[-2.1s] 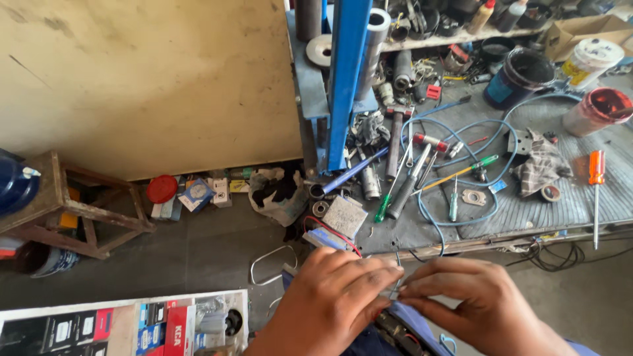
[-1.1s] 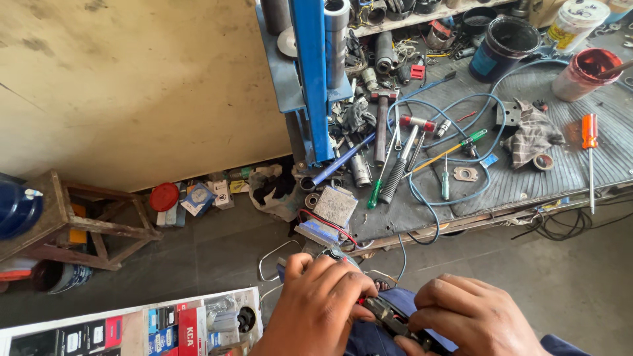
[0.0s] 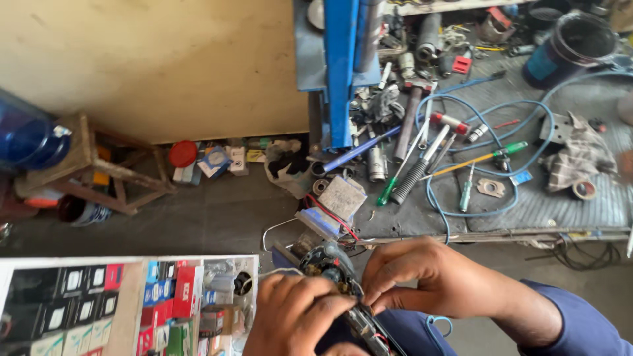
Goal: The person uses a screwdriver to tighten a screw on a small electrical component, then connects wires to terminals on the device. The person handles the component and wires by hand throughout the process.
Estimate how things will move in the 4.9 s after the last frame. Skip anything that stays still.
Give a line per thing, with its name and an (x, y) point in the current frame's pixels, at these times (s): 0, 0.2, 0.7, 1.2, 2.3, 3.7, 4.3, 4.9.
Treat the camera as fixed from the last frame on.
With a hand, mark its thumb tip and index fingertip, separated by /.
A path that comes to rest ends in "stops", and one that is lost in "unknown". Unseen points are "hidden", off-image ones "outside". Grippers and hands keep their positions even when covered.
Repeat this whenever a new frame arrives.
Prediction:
opened power tool with switch and wires: (346, 297) (356, 310) (360, 313) (353, 308) (351, 300) (354, 292) stops
left hand: (361, 351)/(344, 301) (374, 355)/(346, 305) (382, 351)/(351, 303) (379, 355)/(342, 300) (381, 349)/(322, 325) (383, 342)/(313, 306) (379, 339)/(341, 297) (387, 339)/(356, 301)
right hand: (381, 314)/(372, 305) (380, 312)/(371, 306) (385, 300)/(373, 304) (371, 297)/(366, 293) (379, 299)/(367, 291) (371, 294)/(380, 285) (379, 299)/(362, 275) (367, 283)/(365, 287)

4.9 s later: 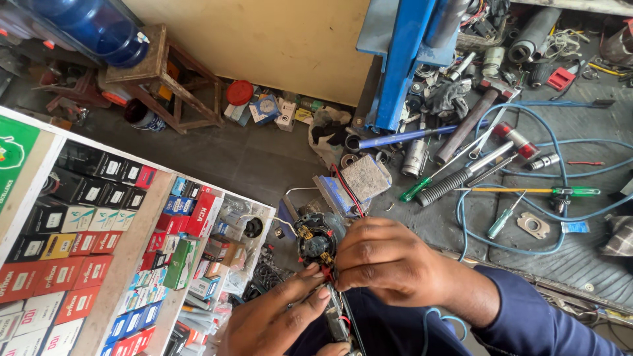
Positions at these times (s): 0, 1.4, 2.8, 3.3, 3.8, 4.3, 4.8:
small pale green tester screwdriver: (504, 218) hidden (380, 317) (372, 276) (354, 272) stops
opened power tool with switch and wires: (327, 277) (336, 299) (332, 300) (335, 299) (331, 295) (332, 292) (332, 298)
left hand: (346, 344)/(327, 293) outside/(328, 299) outside/(326, 299) outside/(322, 296) outside/(322, 294) (345, 352)/(321, 292) outside/(322, 289)
right hand: (344, 279)/(339, 282) (512, 237)/(502, 220) (386, 326)/(377, 308) (358, 292)/(355, 279) (346, 268)/(335, 269) (348, 283)/(338, 277) (346, 287)/(338, 279)

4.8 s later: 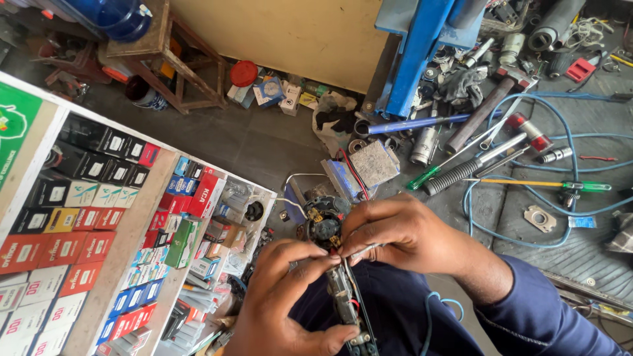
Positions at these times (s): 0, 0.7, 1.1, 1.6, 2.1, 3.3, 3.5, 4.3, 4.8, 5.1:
small pale green tester screwdriver: (366, 248) (364, 250) (370, 257) (360, 336) (317, 339) (366, 301) (364, 296) (370, 301) stops
opened power tool with switch and wires: (338, 272) (337, 287) (325, 295) (316, 300) (304, 283) (330, 306) (330, 307) (339, 304) stops
left hand: (351, 333)/(329, 263) (358, 338)/(328, 272) (281, 281)/(264, 241) (273, 281)/(319, 226) (276, 287)/(308, 236) outside/(318, 295) (344, 351)/(308, 295) (349, 347)/(325, 294) stops
right hand: (354, 261)/(346, 253) (344, 269)/(341, 261) (343, 271)/(343, 262) (316, 342)/(339, 306) (301, 324)/(321, 318) (352, 303)/(344, 298) (349, 299)/(342, 295) (361, 301)/(355, 302) (361, 296)/(360, 299) (358, 297)/(357, 299)

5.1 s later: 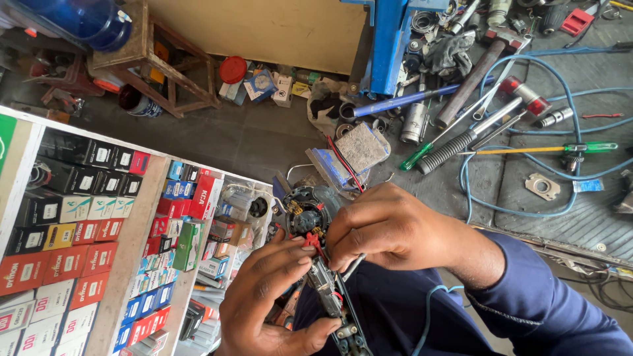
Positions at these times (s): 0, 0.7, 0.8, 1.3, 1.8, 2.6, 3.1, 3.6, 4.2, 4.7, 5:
small pale green tester screwdriver: (354, 265) (351, 266) (350, 266) (373, 268) (386, 245) (368, 259) (367, 274) (367, 276) (364, 268) (339, 260) (351, 265)
left hand: (336, 319)/(304, 258) (334, 325)/(301, 261) (334, 324)/(301, 260) (331, 323)/(302, 260) (325, 323)/(316, 252) (325, 320)/(324, 261) (324, 322)/(324, 260) (325, 325)/(323, 261) (326, 326)/(318, 244) (334, 323)/(300, 250) (335, 321)/(304, 255)
right hand: (341, 261)/(339, 264) (340, 261)/(337, 264) (338, 260)/(336, 264) (340, 271)/(349, 265) (351, 268)/(369, 245) (386, 274)/(377, 257) (384, 279)/(370, 273) (378, 275)/(368, 275) (372, 273)/(368, 269) (337, 252)/(330, 253) (335, 251)/(329, 257)

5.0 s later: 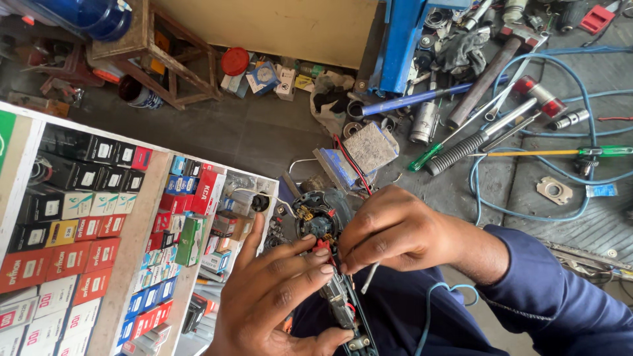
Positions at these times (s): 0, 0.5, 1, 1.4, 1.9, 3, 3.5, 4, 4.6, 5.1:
small pale green tester screwdriver: (370, 277) (364, 281) (363, 282) (363, 283) (365, 286) (402, 289) (412, 301) (380, 281) (377, 285) (378, 285)
left hand: (352, 333)/(322, 267) (350, 343)/(324, 271) (350, 342)/(325, 272) (350, 340)/(325, 270) (347, 341)/(322, 272) (348, 337)/(322, 264) (339, 340)/(334, 272) (337, 338)/(335, 276) (340, 341)/(336, 276) (340, 342)/(336, 279)
right hand: (353, 262)/(347, 269) (351, 268)/(346, 269) (351, 269)/(346, 271) (351, 268)/(345, 268) (356, 273)/(347, 272) (370, 292)/(381, 284) (377, 306)/(389, 294) (396, 286)/(385, 276) (393, 294)/(382, 278) (394, 296)/(383, 280)

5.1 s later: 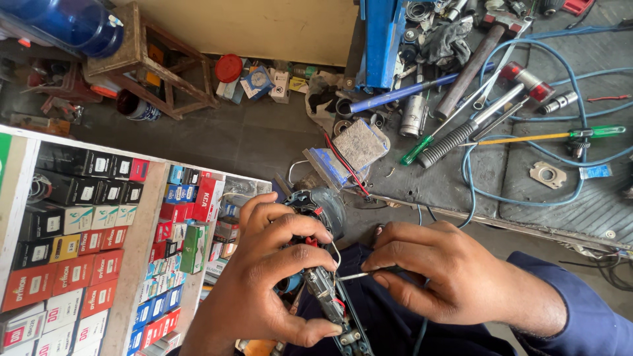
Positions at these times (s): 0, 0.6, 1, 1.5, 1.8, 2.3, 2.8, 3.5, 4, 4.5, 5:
small pale green tester screwdriver: (368, 274) (373, 273) (363, 269) (363, 267) (346, 272) (345, 282) (343, 267) (392, 253) (435, 241) stops
opened power tool with switch and wires: (319, 275) (319, 276) (318, 271) (318, 270) (317, 269) (317, 276) (296, 282) (257, 247) (253, 245) (258, 242) (261, 240)
left hand: (333, 331)/(326, 270) (334, 334)/(328, 264) (340, 335)/(323, 251) (340, 321)/(323, 264) (341, 327)/(329, 246) (342, 338)/(329, 244) (284, 319)/(269, 252) (205, 266)/(190, 234) (236, 264)/(240, 226) (246, 258)/(245, 223) (254, 254)/(251, 219)
right hand: (384, 283)/(372, 268) (375, 284)/(372, 271) (371, 279)/(367, 270) (373, 279)/(367, 271) (370, 277)/(363, 268) (372, 282)/(366, 275) (390, 275)/(364, 256) (232, 298)/(250, 259) (246, 293)/(248, 268) (254, 289)/(252, 264) (255, 281)/(253, 261)

